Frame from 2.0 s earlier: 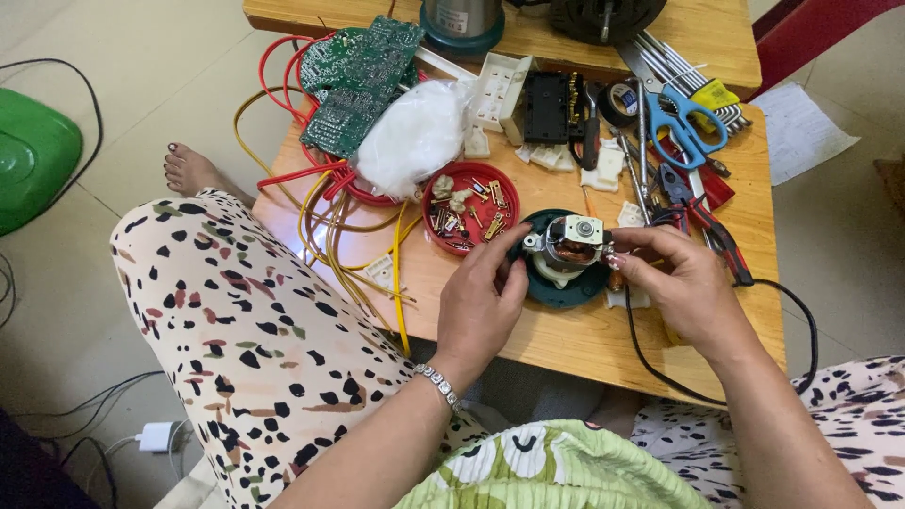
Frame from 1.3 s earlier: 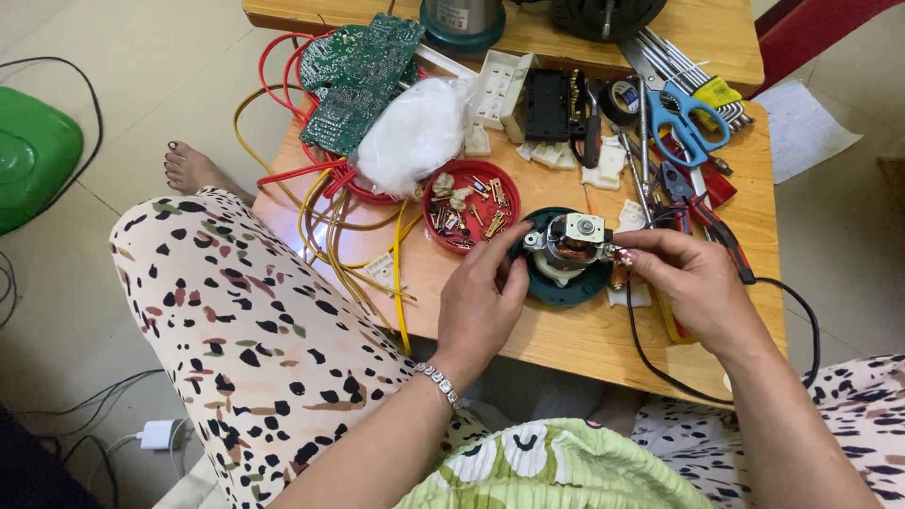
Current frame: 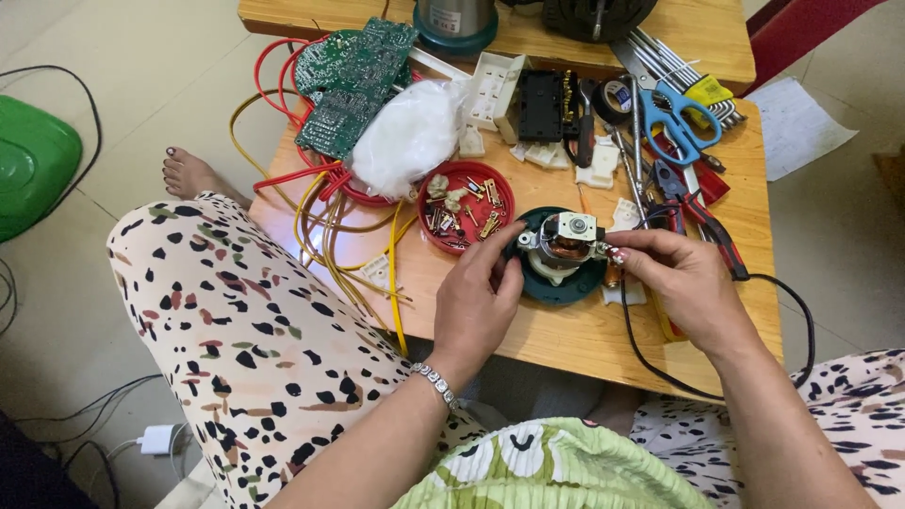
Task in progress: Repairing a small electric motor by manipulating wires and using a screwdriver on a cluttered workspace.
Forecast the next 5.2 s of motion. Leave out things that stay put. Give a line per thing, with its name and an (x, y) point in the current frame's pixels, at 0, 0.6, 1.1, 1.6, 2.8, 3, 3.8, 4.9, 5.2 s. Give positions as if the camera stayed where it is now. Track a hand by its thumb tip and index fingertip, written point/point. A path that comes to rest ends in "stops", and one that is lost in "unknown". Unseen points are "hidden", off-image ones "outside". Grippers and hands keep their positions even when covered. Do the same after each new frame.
left hand: (513, 269)/(520, 226) (513, 268)/(521, 225) (514, 269)/(521, 226) (499, 260)/(499, 218) (474, 237)/(475, 223) (453, 227)/(452, 222) (459, 227)/(450, 236) (465, 226)/(464, 217) (482, 229)/(479, 226)
right hand: (625, 258)/(611, 240) (630, 260)/(613, 239) (610, 273)/(608, 234) (602, 279)/(603, 236) (599, 266)/(603, 235) stops

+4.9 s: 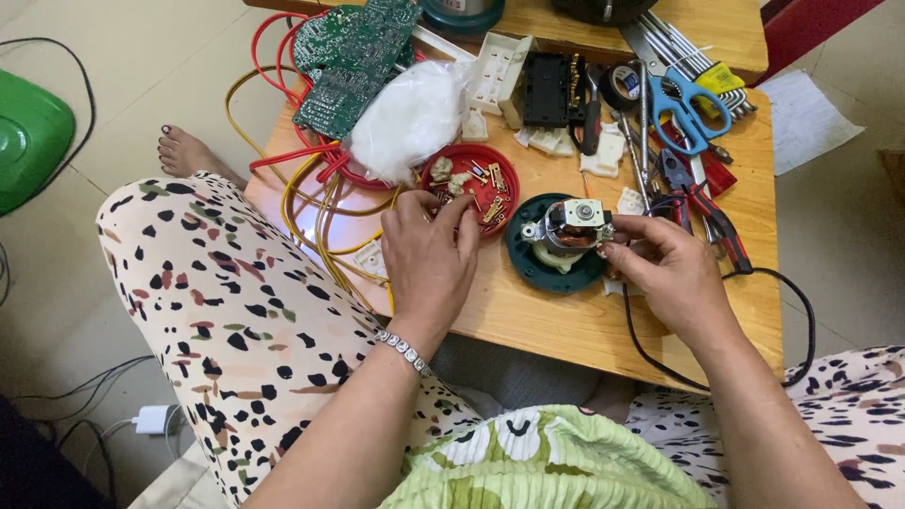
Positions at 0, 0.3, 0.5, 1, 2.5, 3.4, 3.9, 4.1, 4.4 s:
left hand: (470, 213)/(470, 204) (488, 216)/(484, 213) (475, 214)/(472, 204) (485, 219)/(482, 216) (485, 232)/(472, 233) (492, 244)/(477, 236) (503, 233)/(495, 229) (515, 233)/(513, 217) (503, 227)/(508, 206)

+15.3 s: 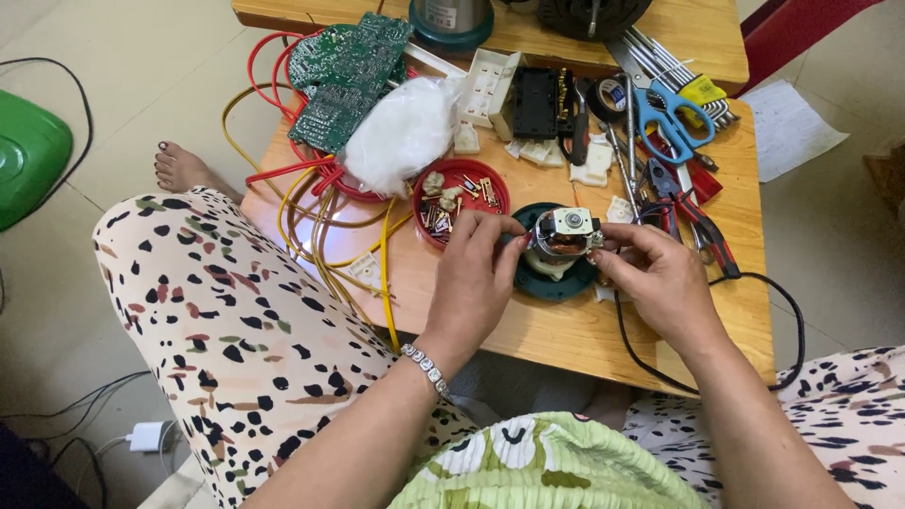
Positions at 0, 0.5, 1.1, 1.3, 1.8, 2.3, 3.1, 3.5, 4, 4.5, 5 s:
right hand: (596, 263)/(601, 236) (596, 263)/(601, 236) (596, 262)/(600, 235) (595, 262)/(600, 235) (596, 260)/(601, 234) (596, 260)/(600, 234) (595, 260)/(600, 234) (595, 262)/(601, 235) (595, 262)/(600, 234) (592, 263)/(599, 225) (610, 242)/(607, 224)

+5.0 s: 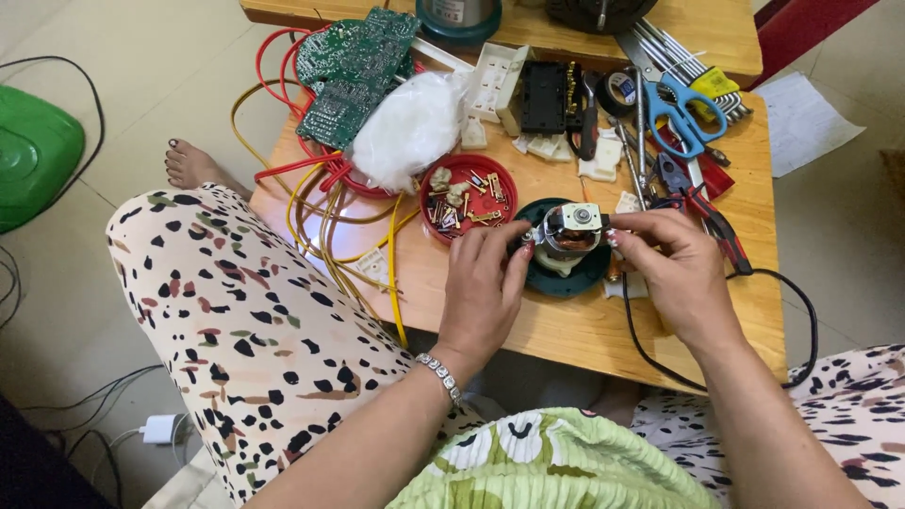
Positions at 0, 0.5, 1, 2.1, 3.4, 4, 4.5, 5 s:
red round dish of small parts: (468, 199) (468, 199) (468, 199) (468, 199) (478, 179) (490, 174) (535, 153) (621, 127)
left hand: (524, 252)/(528, 225) (525, 260)/(525, 223) (526, 258)/(525, 223) (527, 257)/(526, 222) (479, 228)/(476, 213) (490, 222)/(494, 214) (517, 203)/(524, 195) (526, 181)/(546, 158)
right hand: (616, 238)/(613, 219) (615, 239)/(610, 223) (609, 241)/(608, 223) (610, 240)/(607, 228) (601, 275)/(600, 215) (642, 237)/(619, 202) (599, 171)/(597, 159) (631, 167)/(633, 174)

